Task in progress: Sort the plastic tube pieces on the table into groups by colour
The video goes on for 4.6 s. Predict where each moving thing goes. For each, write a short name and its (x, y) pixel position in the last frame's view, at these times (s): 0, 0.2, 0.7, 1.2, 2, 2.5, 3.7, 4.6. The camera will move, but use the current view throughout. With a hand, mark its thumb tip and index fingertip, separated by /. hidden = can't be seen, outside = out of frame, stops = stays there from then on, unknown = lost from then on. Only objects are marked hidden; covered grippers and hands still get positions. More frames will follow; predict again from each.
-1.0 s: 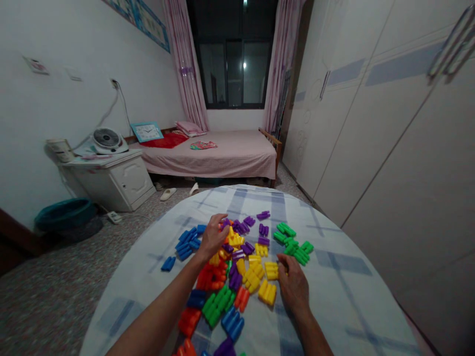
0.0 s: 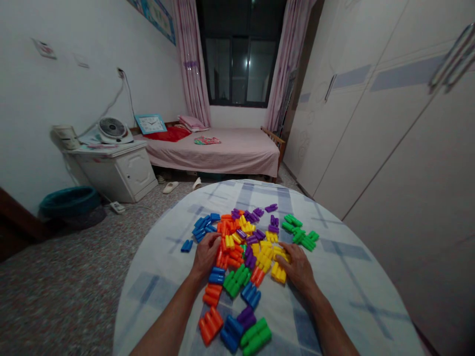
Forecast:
yellow tube piece: (279, 274) (279, 274) (274, 271) (270, 267) (277, 273) hidden hidden hidden
bunch of yellow tube pieces: (267, 257) (267, 257) (266, 255) (275, 254) (324, 270) (323, 278) stops
right hand: (280, 255)/(278, 245) (279, 255)/(277, 249) (264, 260)/(263, 248) (275, 254)/(273, 248) (291, 250)/(291, 241) (272, 259)/(267, 246) (295, 256)/(296, 250) (269, 245)/(269, 245)

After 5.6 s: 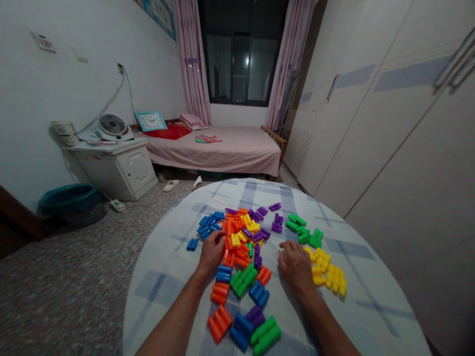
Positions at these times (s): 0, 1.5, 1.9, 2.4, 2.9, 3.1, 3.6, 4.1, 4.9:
right hand: (282, 254)/(278, 250) (270, 235)/(264, 227) (255, 239)/(254, 230) (271, 229)/(271, 219) (268, 256)/(264, 245) (269, 256)/(263, 247) (267, 249)/(262, 247) stops

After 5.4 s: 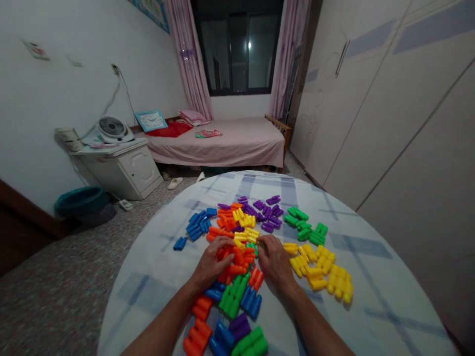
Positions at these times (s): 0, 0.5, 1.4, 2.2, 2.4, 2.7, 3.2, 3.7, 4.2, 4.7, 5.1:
blue tube piece: (180, 243) (180, 243) (180, 243) (180, 243) (180, 243) (180, 243) (182, 244) (198, 216) (197, 210) (200, 206) (199, 202)
bunch of orange tube pieces: (229, 262) (227, 269) (218, 267) (240, 265) (232, 260) (199, 254) (178, 287) stops
left hand: (232, 255)/(236, 247) (233, 251)/(237, 240) (226, 245)/(229, 237) (251, 275)/(254, 254) (244, 263)/(243, 245) (213, 247)/(212, 233) (194, 245)/(194, 232) (200, 229)/(199, 211) (206, 231)/(198, 212) (204, 218)/(201, 204) (223, 209)/(227, 205)

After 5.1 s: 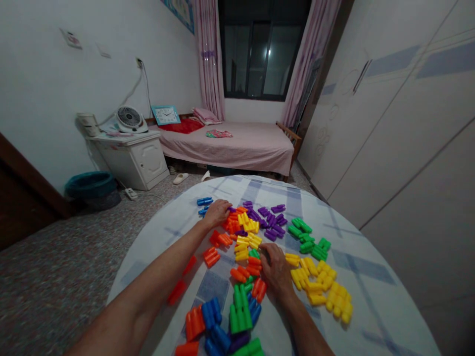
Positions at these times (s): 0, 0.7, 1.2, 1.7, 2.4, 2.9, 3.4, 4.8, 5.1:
purple tube piece: (232, 209) (237, 196) (248, 203) stops
purple tube piece: (242, 233) (242, 233) (242, 233) (242, 233) (243, 234) (245, 228) (251, 204) hidden hidden
bunch of orange tube pieces: (232, 223) (232, 223) (232, 223) (232, 223) (232, 223) (232, 223) (232, 223) (227, 236) (228, 237)
left hand: (228, 211)/(232, 207) (238, 200)/(237, 202) (250, 212)/(247, 206) (254, 220)/(255, 212) (244, 238)/(245, 234) (248, 226)/(248, 227) (254, 209)/(256, 202) (229, 227)/(230, 225) (243, 223)/(242, 217)

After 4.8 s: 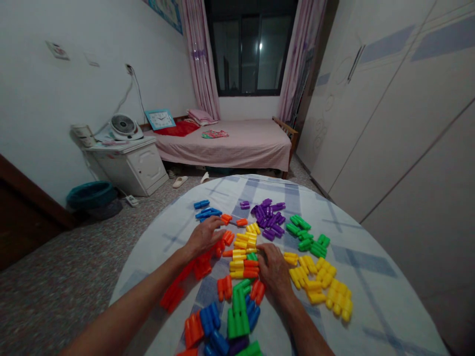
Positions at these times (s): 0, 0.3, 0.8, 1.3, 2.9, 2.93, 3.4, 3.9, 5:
bunch of orange tube pieces: (223, 239) (225, 240) (225, 239) (212, 258) (203, 257) (203, 257) (203, 257) (203, 257) (194, 250)
left hand: (225, 231)/(227, 227) (240, 225)/(240, 219) (236, 229)/(233, 230) (214, 247)/(223, 245) unknown
right hand: (261, 255)/(256, 250) (261, 256)/(256, 250) (260, 256)/(256, 251) (261, 255)/(256, 251) (263, 258)/(257, 253) (263, 258)/(257, 253) (263, 258)/(257, 253) (268, 269)/(262, 261) (277, 285)/(270, 277)

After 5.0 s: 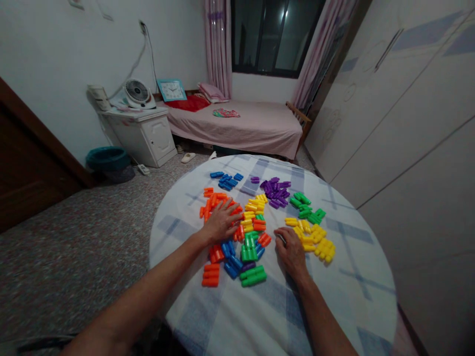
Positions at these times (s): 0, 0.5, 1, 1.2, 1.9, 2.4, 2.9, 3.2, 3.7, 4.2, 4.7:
orange tube piece: (211, 275) (211, 275) (211, 275) (211, 275) (211, 275) (211, 275) (211, 275) (211, 275) (212, 267) (212, 222) (202, 218)
bunch of orange tube pieces: (216, 205) (214, 204) (216, 204) (217, 203) (210, 201) (206, 203) stops
orange tube piece: (238, 233) (238, 233) (238, 233) (238, 233) (238, 233) (238, 233) (242, 231) (230, 228) (205, 230) hidden hidden
left hand: (238, 226)/(244, 218) (237, 221)/(241, 212) (228, 214)/(230, 210) (224, 211)/(227, 204) (237, 210)/(239, 207) (222, 208)/(224, 206) (240, 238)/(242, 233) (227, 234)/(231, 229) (220, 265)/(224, 241) (214, 229)/(218, 219) (235, 213)/(241, 207)

